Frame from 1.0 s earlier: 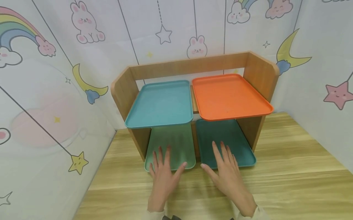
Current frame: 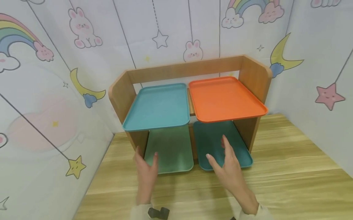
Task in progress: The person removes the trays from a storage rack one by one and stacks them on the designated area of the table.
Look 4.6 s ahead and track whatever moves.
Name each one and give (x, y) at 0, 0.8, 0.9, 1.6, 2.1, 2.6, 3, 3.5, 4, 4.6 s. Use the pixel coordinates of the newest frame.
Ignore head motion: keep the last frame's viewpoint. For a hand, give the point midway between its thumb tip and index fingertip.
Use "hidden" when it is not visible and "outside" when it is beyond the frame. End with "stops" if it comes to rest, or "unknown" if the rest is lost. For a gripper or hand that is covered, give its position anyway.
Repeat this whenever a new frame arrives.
left hand: (145, 149) (134, 144) (133, 143) (133, 139) (132, 135) (130, 136) stops
right hand: (212, 144) (231, 130) (234, 128) (255, 116) (255, 110) (253, 108) (253, 107) (253, 108) (256, 111) (262, 113)

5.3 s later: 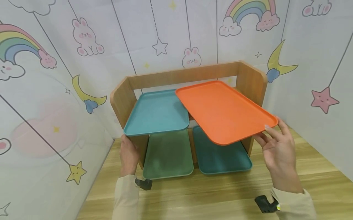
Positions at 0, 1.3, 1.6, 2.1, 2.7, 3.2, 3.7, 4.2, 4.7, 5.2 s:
orange tray: (223, 111) (213, 126) (207, 133) (204, 147) (201, 167) (199, 179) (204, 189) (207, 191) (207, 193) (203, 195)
right hand: (263, 119) (263, 126) (260, 129) (258, 134) (251, 141) (250, 148) (249, 154) (248, 157) (245, 161) (240, 166)

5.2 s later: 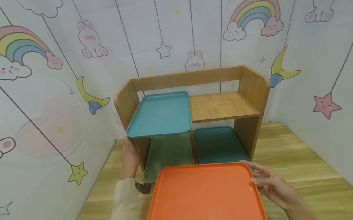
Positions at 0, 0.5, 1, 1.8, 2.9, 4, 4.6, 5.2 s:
orange tray: (206, 199) (201, 203) (200, 205) (199, 207) (198, 208) stops
right hand: (243, 169) (235, 175) (233, 178) (229, 181) (228, 188) stops

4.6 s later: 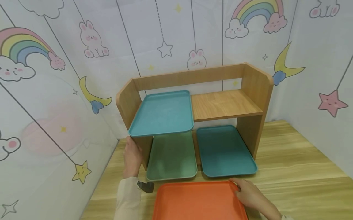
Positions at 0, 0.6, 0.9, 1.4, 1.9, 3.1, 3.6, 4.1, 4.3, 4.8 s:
right hand: (229, 185) (229, 185) (229, 185) (226, 176) (224, 155) (201, 126) (191, 123) (188, 122) stops

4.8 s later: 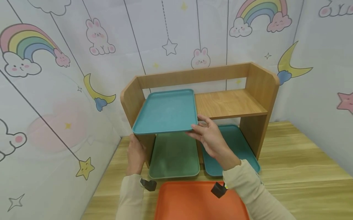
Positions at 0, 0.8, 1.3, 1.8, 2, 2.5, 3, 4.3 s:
light blue tray: (168, 111) (168, 112) (171, 114) (173, 117) (175, 119) (177, 124) (180, 125) (181, 138)
right hand: (192, 120) (195, 121) (200, 123) (207, 127) (209, 128) (214, 131) (220, 132) (229, 139)

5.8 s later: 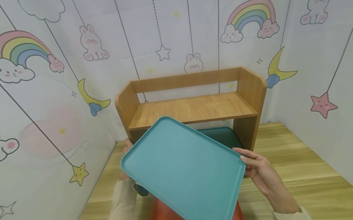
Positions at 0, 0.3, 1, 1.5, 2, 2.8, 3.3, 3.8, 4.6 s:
light blue tray: (184, 168) (187, 173) (193, 179) (198, 185) (200, 192) (204, 198) (201, 201) (200, 203) (198, 206)
right hand: (233, 152) (235, 154) (238, 157) (239, 159) (237, 163) (234, 166) (229, 169) (227, 171) (222, 174)

